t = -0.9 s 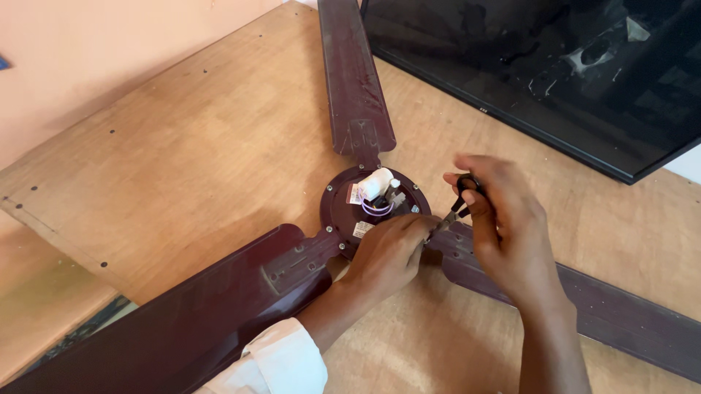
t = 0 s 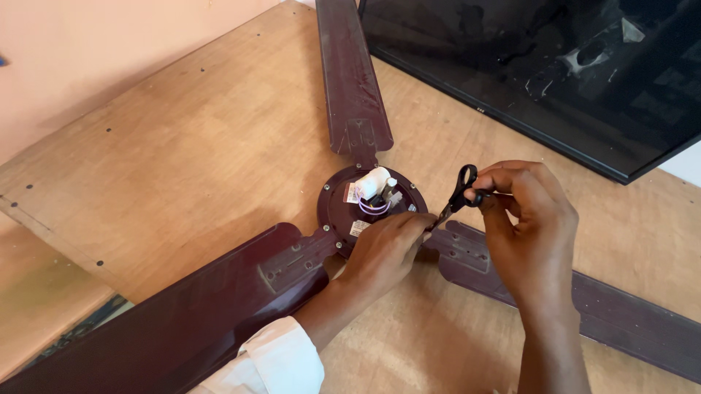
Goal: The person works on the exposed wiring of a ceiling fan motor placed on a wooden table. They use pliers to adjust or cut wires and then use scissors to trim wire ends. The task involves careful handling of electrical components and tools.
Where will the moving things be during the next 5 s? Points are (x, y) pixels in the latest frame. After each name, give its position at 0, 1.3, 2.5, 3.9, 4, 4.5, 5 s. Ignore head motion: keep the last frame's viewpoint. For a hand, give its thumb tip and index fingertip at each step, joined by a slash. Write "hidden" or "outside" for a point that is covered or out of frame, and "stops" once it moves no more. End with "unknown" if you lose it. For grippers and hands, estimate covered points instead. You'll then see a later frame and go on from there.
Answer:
right hand: (485, 191)/(480, 181) (488, 196)/(472, 176) (488, 203)/(458, 172) (484, 188)/(475, 158) (493, 186)/(478, 161) (491, 194)/(470, 184) (479, 186)/(470, 163)

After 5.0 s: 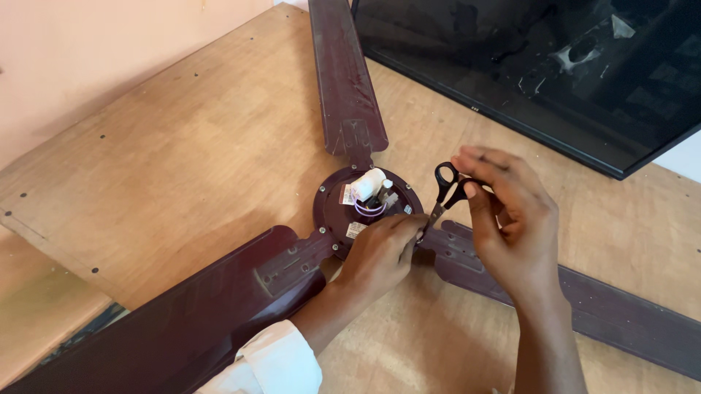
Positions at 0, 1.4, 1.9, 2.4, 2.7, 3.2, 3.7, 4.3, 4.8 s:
black-handled scissors: (442, 204) (450, 204) (444, 204) (475, 208) (514, 206) (500, 211) (495, 212) (481, 216) (479, 213)
small metal screw: (419, 238) (418, 238) (420, 239) (427, 308) hidden hidden hidden hidden hidden
left hand: (412, 235)/(427, 219) (410, 236)/(428, 217) (410, 237)/(427, 219) (412, 250)/(435, 236) (428, 308)/(432, 295) (420, 321)/(418, 317) outside outside outside
right hand: (471, 185)/(462, 162) (480, 189)/(466, 176) (455, 193)/(457, 175) (508, 188)/(504, 166) (561, 181)/(566, 160) (538, 188)/(538, 165) (530, 189)/(529, 167) (508, 192)/(505, 170) (506, 193)/(506, 171)

